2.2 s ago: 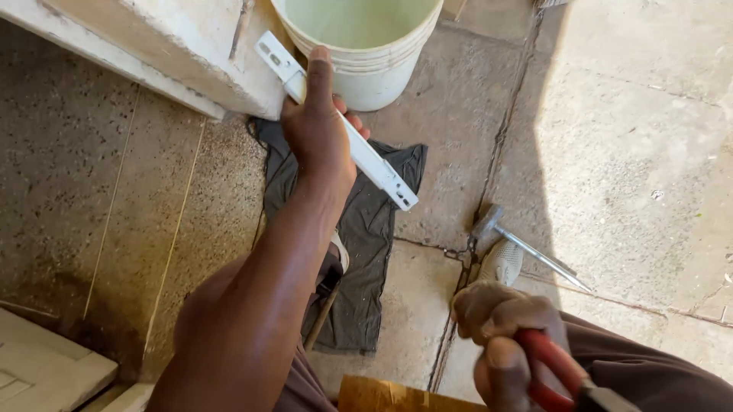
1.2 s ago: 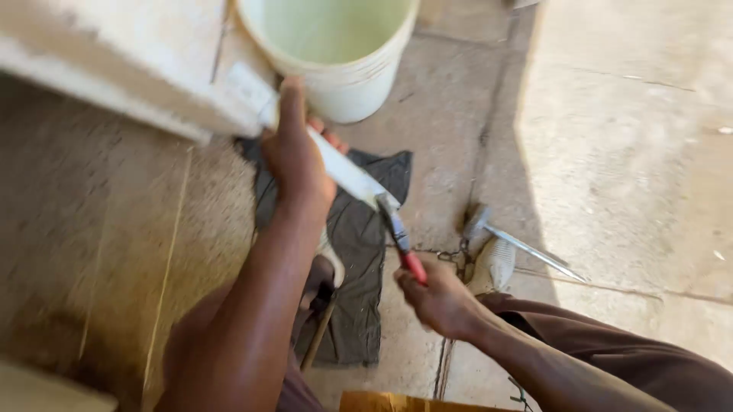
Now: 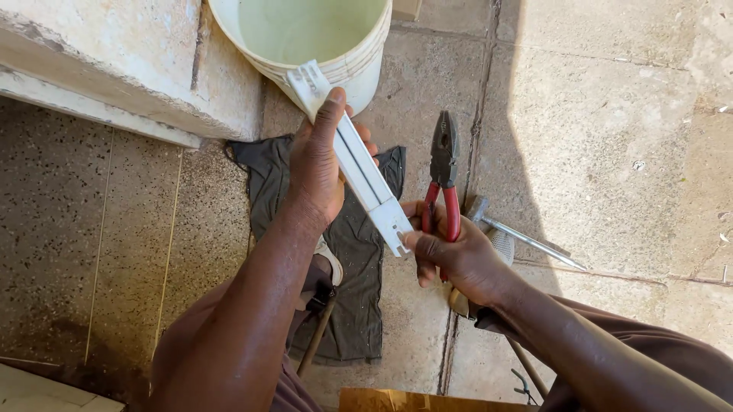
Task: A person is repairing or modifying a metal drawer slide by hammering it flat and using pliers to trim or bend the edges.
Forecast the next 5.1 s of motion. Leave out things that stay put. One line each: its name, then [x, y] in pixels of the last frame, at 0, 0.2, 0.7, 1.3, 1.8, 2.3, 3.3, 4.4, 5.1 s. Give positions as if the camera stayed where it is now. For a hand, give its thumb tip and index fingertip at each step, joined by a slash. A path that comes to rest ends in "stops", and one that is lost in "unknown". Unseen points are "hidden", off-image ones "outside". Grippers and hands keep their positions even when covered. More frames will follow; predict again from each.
white metal drawer slide: [353, 158] [348, 168] [293, 145] [299, 150] [290, 150] [298, 163] [368, 197] [290, 155] [305, 154]
red-handled pliers: [442, 181] [418, 209] [442, 300] [451, 296] [460, 351] [427, 296] [425, 211] [403, 229] [402, 229]
left hand: [342, 97]/[348, 117] [330, 101]/[339, 129] [234, 65]/[272, 103] [231, 66]/[271, 104] [243, 64]/[280, 107] [218, 69]/[267, 109] [349, 118]/[365, 140] [243, 94]/[253, 113] [291, 99]/[284, 113]
right hand: [407, 234]/[404, 213] [395, 251]/[403, 219] [411, 293]/[412, 305] [423, 299]/[452, 308] [406, 322]/[417, 334] [406, 305]/[425, 321] [401, 261]/[415, 254] [424, 253]/[424, 220] [423, 246]/[440, 229]

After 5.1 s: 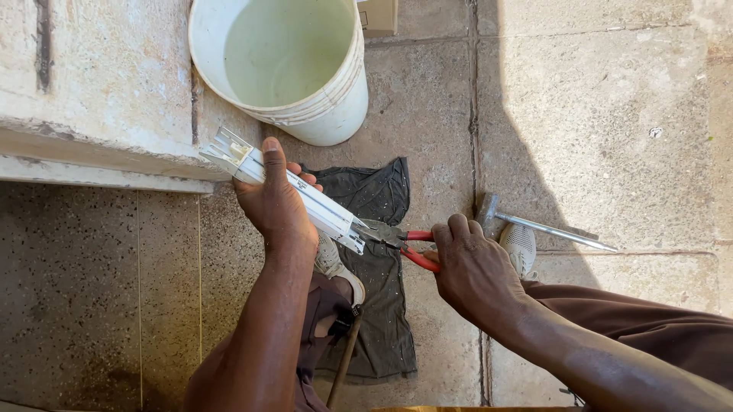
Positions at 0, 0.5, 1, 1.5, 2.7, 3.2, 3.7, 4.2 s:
white metal drawer slide: [292, 188] [292, 193] [280, 183] [271, 182] [273, 190] [265, 181] [258, 195] [282, 197]
red-handled pliers: [401, 241] [401, 244] [410, 239] [395, 251] [473, 293] [382, 266] [456, 317] [457, 218]
left hand: [268, 141]/[268, 153] [282, 146]/[288, 164] [291, 155]/[280, 154] [239, 143]/[265, 139] [238, 136]/[251, 148] [242, 134]/[251, 146] [245, 137]/[257, 145] [243, 140]/[260, 156]
right hand: [424, 255]/[440, 235] [434, 262]/[443, 252] [452, 262]/[450, 243] [420, 299]/[425, 249] [437, 302]/[428, 299] [415, 306]/[413, 297] [439, 327]/[433, 325] [434, 258]/[448, 275]

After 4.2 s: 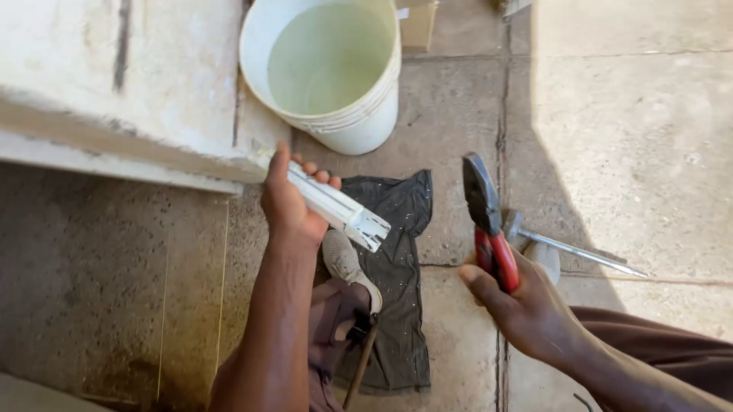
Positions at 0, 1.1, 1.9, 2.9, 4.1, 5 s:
white metal drawer slide: [318, 196] [375, 191] [419, 240] [359, 316] [394, 304] [394, 312]
red-handled pliers: [489, 225] [460, 169] [447, 210] outside outside outside
left hand: [288, 139]/[301, 156] [362, 147]/[343, 161] [417, 258]/[430, 214] [361, 323]/[365, 321] [375, 315]/[414, 276] [390, 315]/[416, 289]
right hand: [464, 263]/[477, 281] [449, 205]/[447, 226] [450, 250]/[466, 253] outside outside outside

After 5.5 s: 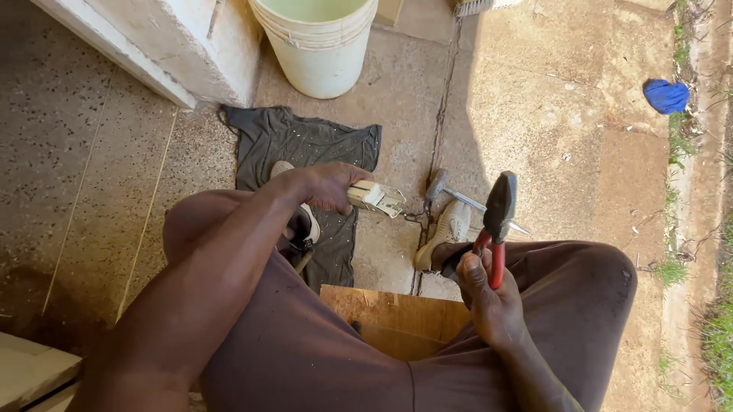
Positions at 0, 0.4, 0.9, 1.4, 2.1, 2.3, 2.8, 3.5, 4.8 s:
white metal drawer slide: [357, 193] [359, 190] [353, 198] [356, 175] [363, 180] [365, 181] [359, 182] [342, 180] [345, 180]
red-handled pliers: [496, 232] [446, 219] [446, 219] [434, 235] [428, 249] [429, 250] [430, 252] [419, 236] [404, 257]
left hand: [343, 214]/[374, 186] [356, 212]/[370, 197] [371, 210]/[369, 207] [354, 187]/[368, 177] [372, 183]/[376, 182] [372, 187]/[382, 185] [363, 186]/[369, 183] [343, 184]/[363, 184] [363, 179]/[366, 185]
right hand: [467, 255]/[467, 283] [437, 250]/[427, 241] [445, 252]/[422, 242] [433, 273]/[418, 262] [438, 287]/[421, 283] [435, 283]/[425, 287] [437, 287]/[428, 291] [446, 266]/[454, 228] [424, 296]/[421, 282]

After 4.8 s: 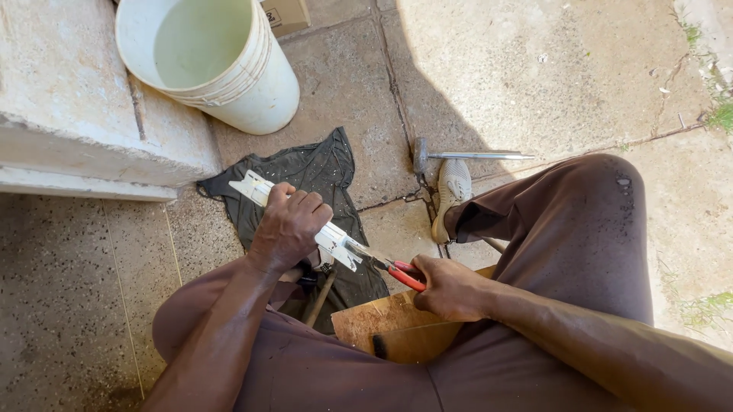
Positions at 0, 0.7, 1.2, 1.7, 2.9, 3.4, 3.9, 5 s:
white metal drawer slide: [298, 220] [293, 192] [295, 199] [291, 189] [296, 186] [309, 214] [315, 216] [320, 210]
red-handled pliers: [387, 264] [430, 195] [472, 246] [563, 246] [381, 279] [398, 294] [400, 283] [423, 234]
left hand: [315, 211]/[320, 214] [291, 193]/[305, 186] [292, 183]/[306, 186] [305, 191]/[314, 188] [310, 190]/[327, 195] [306, 194]/[319, 196] [309, 196]/[323, 203] [333, 220]/[333, 213]
right hand: [420, 296]/[416, 280] [433, 233]/[425, 227] [444, 286]/[458, 261] [492, 304]/[487, 303] [399, 309]/[421, 323] [412, 304]/[435, 319] [411, 302]/[435, 317] [418, 265]/[436, 281]

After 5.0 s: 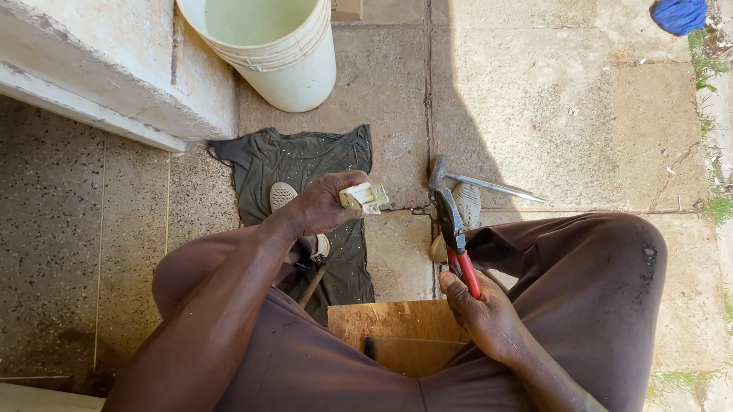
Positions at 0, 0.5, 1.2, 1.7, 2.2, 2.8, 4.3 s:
white metal drawer slide: [356, 197] [350, 204] [350, 184] [343, 211] [336, 205] [338, 206] [341, 225]
red-handled pliers: [456, 246] [454, 243] [448, 245] [442, 247] [462, 233] [444, 211] [418, 233]
left hand: [365, 210]/[368, 204] [375, 201]/[369, 196] [362, 195]/[351, 178] [370, 203]/[352, 174] [361, 167]/[362, 183] [344, 157]/[364, 181] [366, 172]/[383, 216]
right hand: [443, 275]/[457, 295] [442, 272]/[457, 292] [439, 274]/[453, 291] [433, 276]/[448, 295] [448, 260]/[444, 256] [435, 246]/[428, 229] [422, 267]/[414, 256]

